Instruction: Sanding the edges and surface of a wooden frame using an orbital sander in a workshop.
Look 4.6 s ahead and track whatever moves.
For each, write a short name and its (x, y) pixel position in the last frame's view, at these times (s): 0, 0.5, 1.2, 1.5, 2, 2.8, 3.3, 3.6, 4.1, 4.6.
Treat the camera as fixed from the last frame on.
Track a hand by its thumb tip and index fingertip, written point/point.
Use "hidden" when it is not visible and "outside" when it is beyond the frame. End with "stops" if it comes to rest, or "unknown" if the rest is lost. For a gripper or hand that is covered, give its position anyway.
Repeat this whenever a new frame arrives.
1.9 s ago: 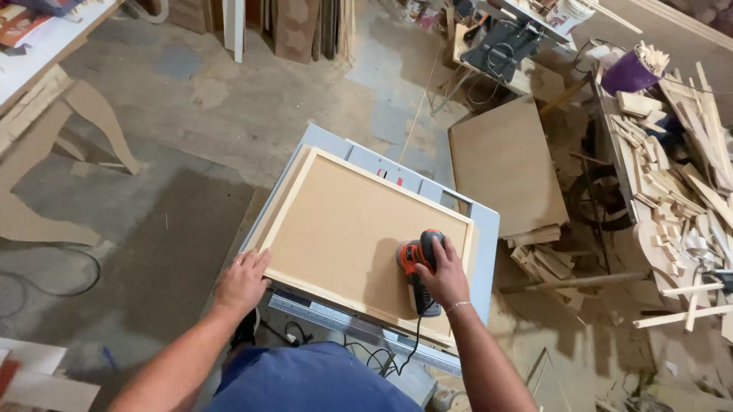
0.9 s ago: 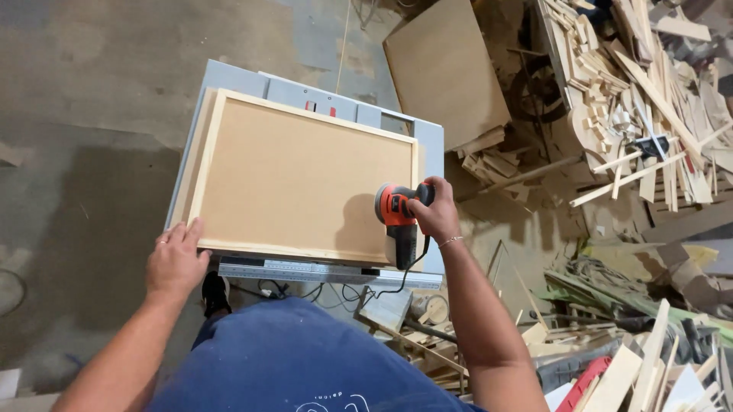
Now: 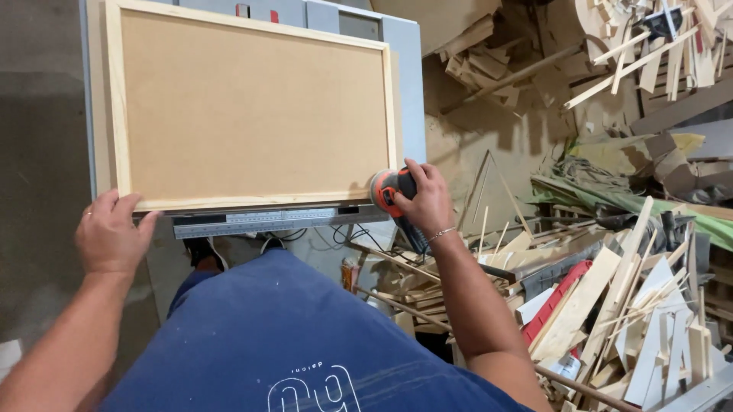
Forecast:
orange and black orbital sander: (396, 197) (392, 199) (367, 200) (338, 202) (266, 193) (359, 191) (382, 187) (382, 186) (383, 186) (353, 186)
left hand: (154, 216)/(136, 200) (173, 193)/(133, 156) (165, 195)/(133, 147) (143, 175)/(130, 143) (143, 168)/(117, 132) (141, 157)/(104, 112) stops
right hand: (399, 195)/(407, 161) (395, 197)/(405, 161) (367, 195)/(393, 157) (334, 197)/(370, 162) (260, 200)/(286, 166) (360, 195)/(387, 161) (386, 182)/(416, 154) (387, 182)/(416, 153) (387, 182)/(418, 154) (354, 186)/(382, 154)

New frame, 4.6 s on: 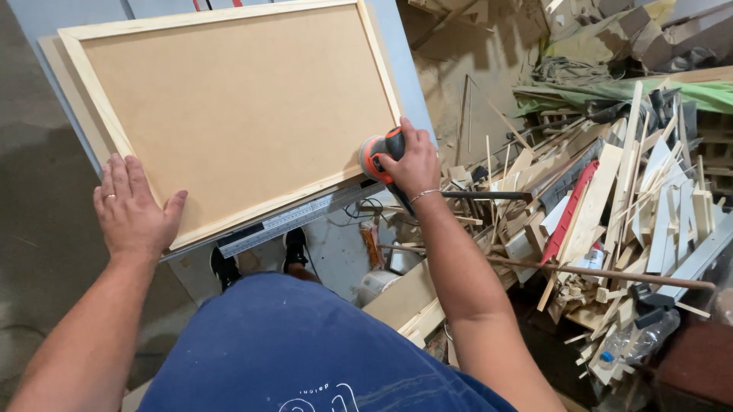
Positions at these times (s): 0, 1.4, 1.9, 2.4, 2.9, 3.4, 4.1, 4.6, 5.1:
orange and black orbital sander: (383, 157) (387, 158) (313, 186) (240, 215) (292, 187) (341, 178) (288, 194) (317, 184) (274, 204)
left hand: (182, 191)/(128, 157) (161, 192)/(138, 158) (163, 195)/(139, 155) (161, 194)/(137, 154) (157, 192)/(133, 151) (148, 208)/(135, 152) (155, 208)/(145, 157) stops
right hand: (384, 157)/(402, 118) (391, 160)/(407, 118) (319, 201)/(324, 151) (250, 233)/(238, 181) (297, 200)/(303, 150) (344, 180)/(361, 136) (295, 209)/(299, 157) (322, 194)/(334, 144) (285, 220)/(283, 167)

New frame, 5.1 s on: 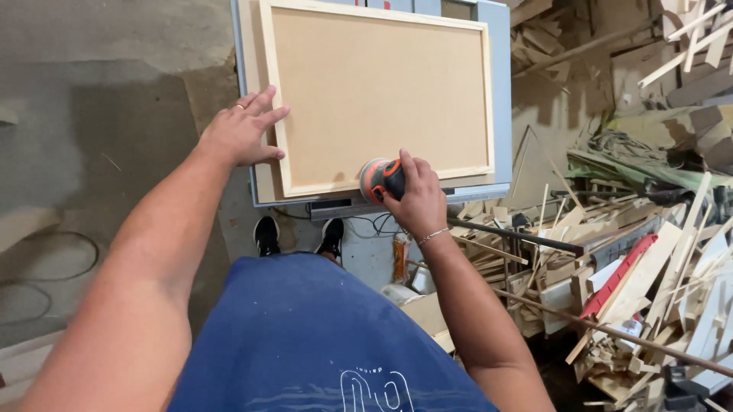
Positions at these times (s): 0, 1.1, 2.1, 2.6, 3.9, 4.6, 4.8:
orange and black orbital sander: (383, 181) (296, 192) (285, 183) (282, 181) (289, 186) (341, 185) (316, 189)
left hand: (282, 156)/(286, 111) (282, 152)/(285, 112) (279, 140)/(283, 110) stops
right hand: (386, 198)/(403, 151) (299, 214)/(288, 164) (292, 203)/(279, 151) (286, 203)/(275, 151) (299, 208)/(284, 157) (351, 206)/(348, 153) (326, 211)/(319, 158)

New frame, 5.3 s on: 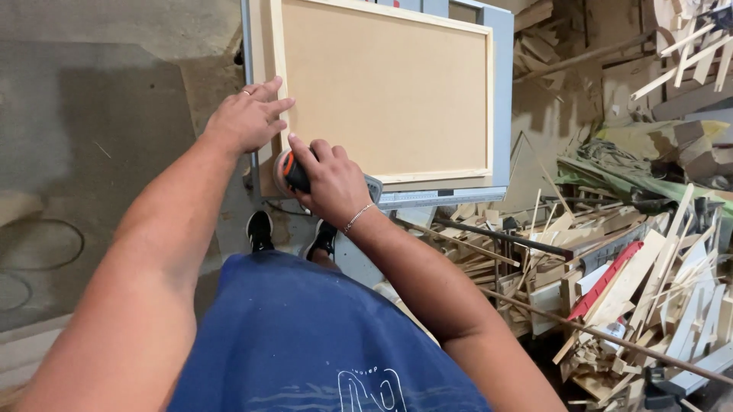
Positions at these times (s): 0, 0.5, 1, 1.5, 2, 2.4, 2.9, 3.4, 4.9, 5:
orange and black orbital sander: (297, 173) (288, 167) (283, 176) (341, 170) (409, 169) (421, 169) (371, 169) (421, 169) (314, 175) (319, 173)
left hand: (285, 125)/(290, 104) (276, 113)/(286, 89) (278, 114)/(285, 88) (291, 136)/(285, 90) (295, 132)/(287, 87) (293, 137)/(286, 92) (292, 133)/(284, 89) (289, 133)/(285, 88) (299, 138)/(284, 87) (298, 138)/(283, 87)
right hand: (297, 192)/(293, 137) (282, 179)/(280, 133) (288, 198)/(274, 141) (343, 190)/(353, 137) (412, 180)/(434, 139) (422, 180)/(445, 139) (372, 187)/(389, 138) (419, 182)/(447, 142) (302, 196)/(315, 142) (310, 194)/(323, 141)

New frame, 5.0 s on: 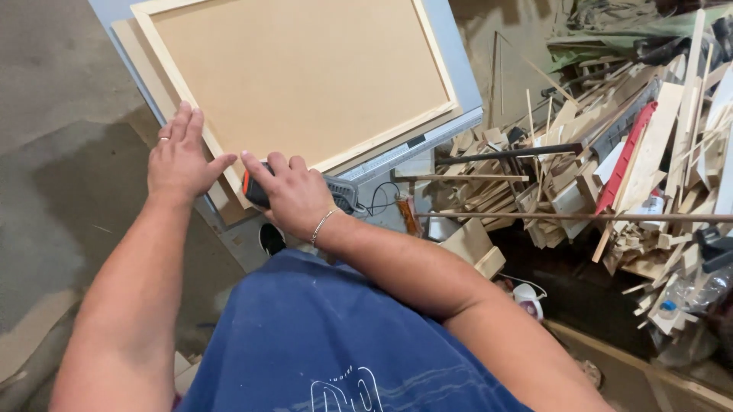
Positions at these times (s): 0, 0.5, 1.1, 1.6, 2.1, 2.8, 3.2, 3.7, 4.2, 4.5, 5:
orange and black orbital sander: (261, 188) (332, 147) (394, 128) (347, 148) (398, 120) (468, 97) (459, 93) (459, 86) (458, 82) (459, 79) (456, 86)
left hand: (234, 158)/(197, 114) (233, 157)/(197, 113) (235, 157)/(199, 113) (239, 140)/(197, 109) (248, 136)/(198, 108) (252, 137)/(202, 105) (255, 136)/(202, 105) (258, 137)/(203, 105) stops
right hand: (264, 210)/(248, 156) (336, 162)/(340, 108) (394, 135)/(415, 87) (346, 163)/(357, 111) (397, 132)/(416, 83) (471, 94)/(499, 56) (462, 93)/(488, 51) (462, 85)/(486, 42) (463, 81)/(486, 39) (462, 78)/(486, 36) (460, 84)/(480, 42)

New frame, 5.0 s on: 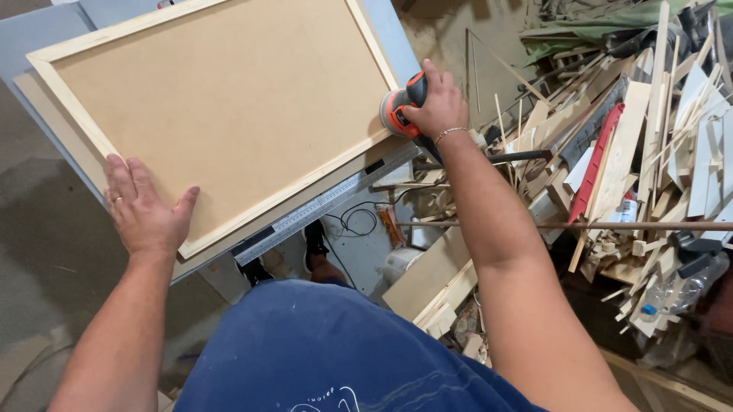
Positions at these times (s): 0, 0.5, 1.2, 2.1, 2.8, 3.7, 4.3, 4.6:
orange and black orbital sander: (404, 111) (390, 122) (338, 152) (289, 196) (256, 218) (368, 156) (415, 126) (412, 128)
left hand: (195, 189)/(128, 159) (190, 187)/(125, 159) (195, 191)/(133, 165) (239, 245)/(198, 225) (236, 261)/(207, 232) (256, 248)/(205, 233) (257, 246)/(204, 230) (259, 242)/(205, 229)
right hand: (409, 110)/(425, 64) (394, 122)/(412, 77) (342, 165)/(348, 112) (300, 209)/(275, 158) (279, 224)/(229, 191) (378, 165)/(353, 122) (429, 133)/(410, 93) (421, 138)/(405, 95)

